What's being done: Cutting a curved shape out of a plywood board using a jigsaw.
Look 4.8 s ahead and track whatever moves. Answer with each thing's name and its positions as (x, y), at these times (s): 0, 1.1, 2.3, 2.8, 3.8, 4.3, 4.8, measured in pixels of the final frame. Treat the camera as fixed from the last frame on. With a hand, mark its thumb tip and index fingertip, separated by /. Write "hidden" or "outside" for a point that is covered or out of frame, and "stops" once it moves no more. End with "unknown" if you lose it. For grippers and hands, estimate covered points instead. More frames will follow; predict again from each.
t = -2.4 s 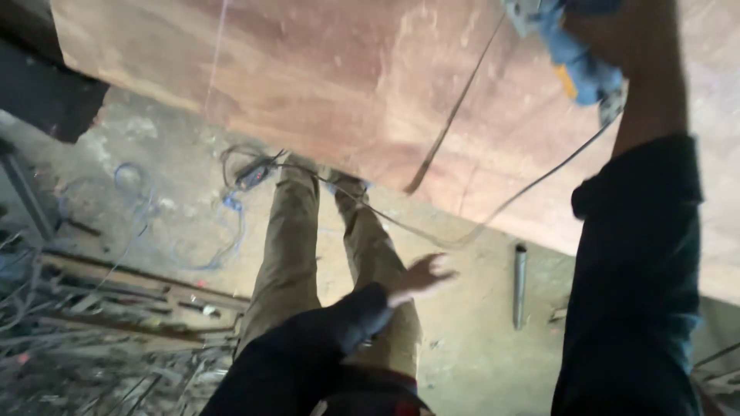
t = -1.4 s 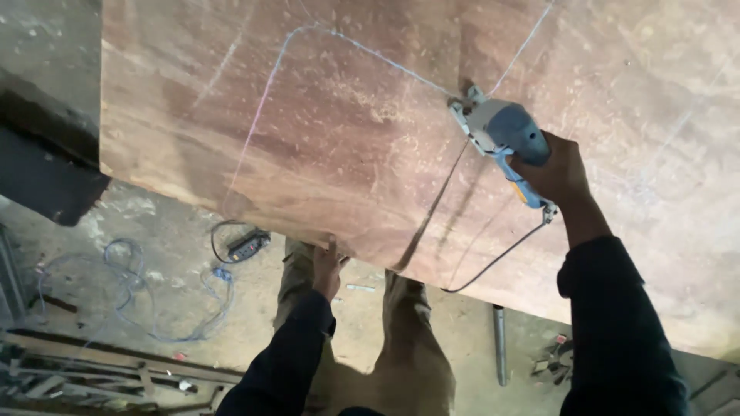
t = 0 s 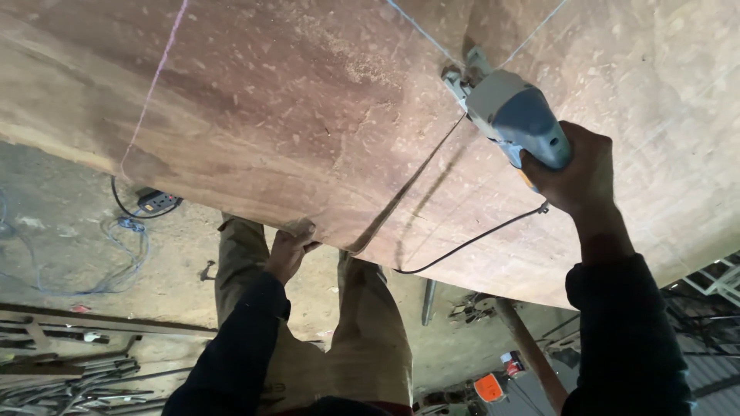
blue and grey corded jigsaw: (512, 117) (507, 100) (483, 78) (472, 71) (445, 53) (429, 40) (416, 30)
rounded plywood cut-out piece: (295, 110) (288, 119) (272, 118) (271, 116) (270, 105) stops
right hand: (524, 156)/(544, 142) (522, 139)/(538, 117) (502, 122)/(517, 98) (489, 115)/(506, 92) (461, 95)/(475, 71) (445, 83)/(456, 56) (432, 73)/(446, 45)

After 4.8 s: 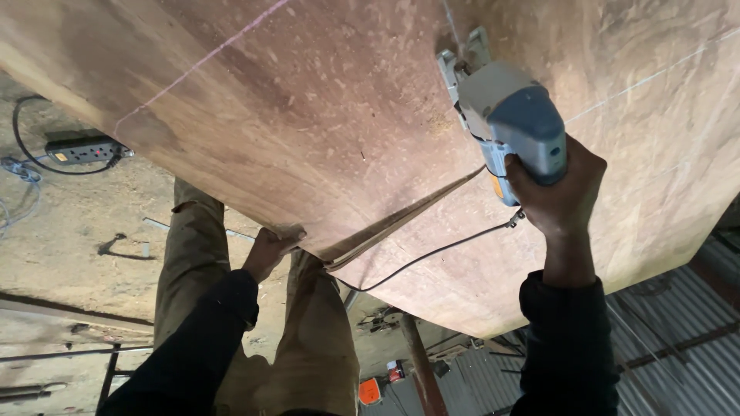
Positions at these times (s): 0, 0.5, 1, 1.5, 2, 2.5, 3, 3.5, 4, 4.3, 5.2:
blue and grey corded jigsaw: (509, 118) (507, 106) (505, 95) (502, 82) (500, 72) (499, 59) (497, 46) (493, 32) (485, 16) (482, 8) outside
rounded plywood cut-out piece: (320, 116) (324, 116) (326, 114) (329, 114) (332, 116) (333, 115) (334, 117) (334, 117) (336, 116) stops
right hand: (512, 158)/(528, 139) (511, 148)/(526, 131) (505, 137)/(522, 122) (502, 127)/(520, 112) (500, 115)/(520, 99) (499, 105)/(518, 90) (501, 96)/(518, 76) (499, 83)/(516, 63) (489, 70)/(506, 42) (493, 61)/(508, 37) (515, 38)/(530, 2)

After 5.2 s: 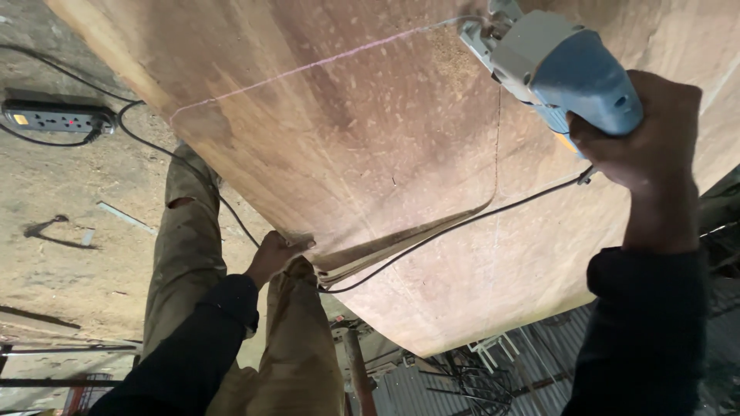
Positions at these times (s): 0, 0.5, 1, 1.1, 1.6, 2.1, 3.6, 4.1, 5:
blue and grey corded jigsaw: (560, 72) (556, 54) (552, 51) (550, 51) (551, 49) (544, 46) (502, 51) (490, 55) (455, 64)
right hand: (577, 120)/(595, 97) (595, 120)/(606, 77) (594, 114)/(600, 71) (591, 109)/(597, 66) (593, 102)/(592, 56) (581, 97)/(583, 51) (549, 81)/(530, 45) (534, 97)/(524, 63) (497, 106)/(488, 79)

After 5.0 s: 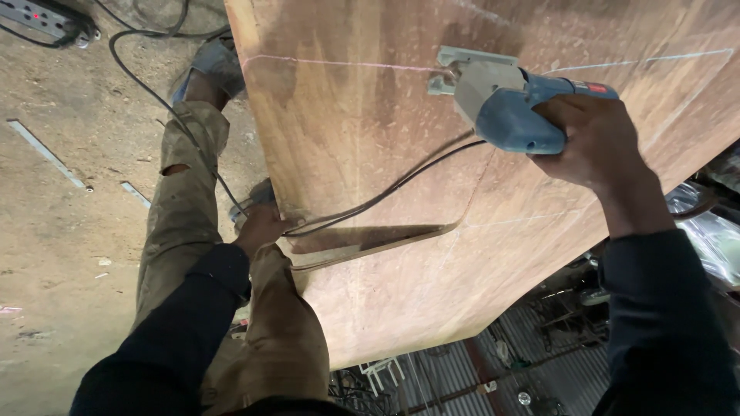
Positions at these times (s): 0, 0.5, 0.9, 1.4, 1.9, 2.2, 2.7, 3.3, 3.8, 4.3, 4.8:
blue and grey corded jigsaw: (510, 104) (495, 104) (481, 99) (460, 99) (447, 101) (436, 86) (415, 94) (397, 92) (379, 91) (358, 90) (334, 92)
left hand: (299, 223)/(292, 220) (300, 223)/(297, 212) (301, 223)/(293, 213) (302, 222)/(296, 216) (305, 218)/(300, 208) (308, 213)/(300, 203) (312, 216)/(297, 208) (311, 214)/(298, 205) stops
right hand: (529, 144)/(534, 122) (513, 142)/(519, 121) (501, 140)/(506, 117) (484, 140)/(487, 114) (477, 135)/(479, 105) (469, 135)/(473, 96) (451, 136)/(450, 102) (435, 132)/(431, 95) (416, 128)/(413, 99) (397, 126)/(391, 97) (374, 125)/(366, 100)

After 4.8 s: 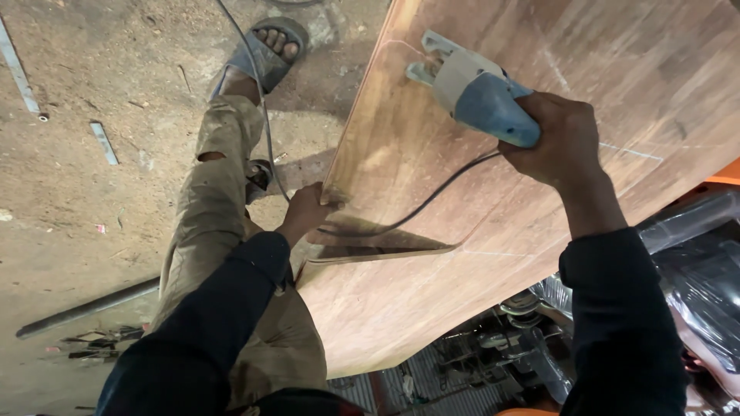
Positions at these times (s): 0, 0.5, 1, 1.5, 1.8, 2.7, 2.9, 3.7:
blue and grey corded jigsaw: (478, 94) (465, 87) (455, 85) (448, 79) (446, 70) (450, 59) (444, 54) (456, 84)
rounded plywood cut-out piece: (417, 155) (417, 155) (419, 155) (418, 156) (416, 158) (417, 163) (409, 160) (354, 123)
left hand: (343, 207)/(328, 194) (344, 205)/(333, 196) (344, 206)/(334, 193) (343, 205)/(332, 201) (341, 207)/(335, 200) (343, 210)/(336, 198) (342, 210)/(340, 195) (332, 191)/(328, 178)
right hand: (504, 132)/(511, 108) (495, 127)/(500, 102) (485, 126)/(491, 97) (483, 119)/(485, 91) (484, 112)/(484, 81) (499, 103)/(466, 70) (491, 99)/(457, 68) (494, 135)/(471, 101)

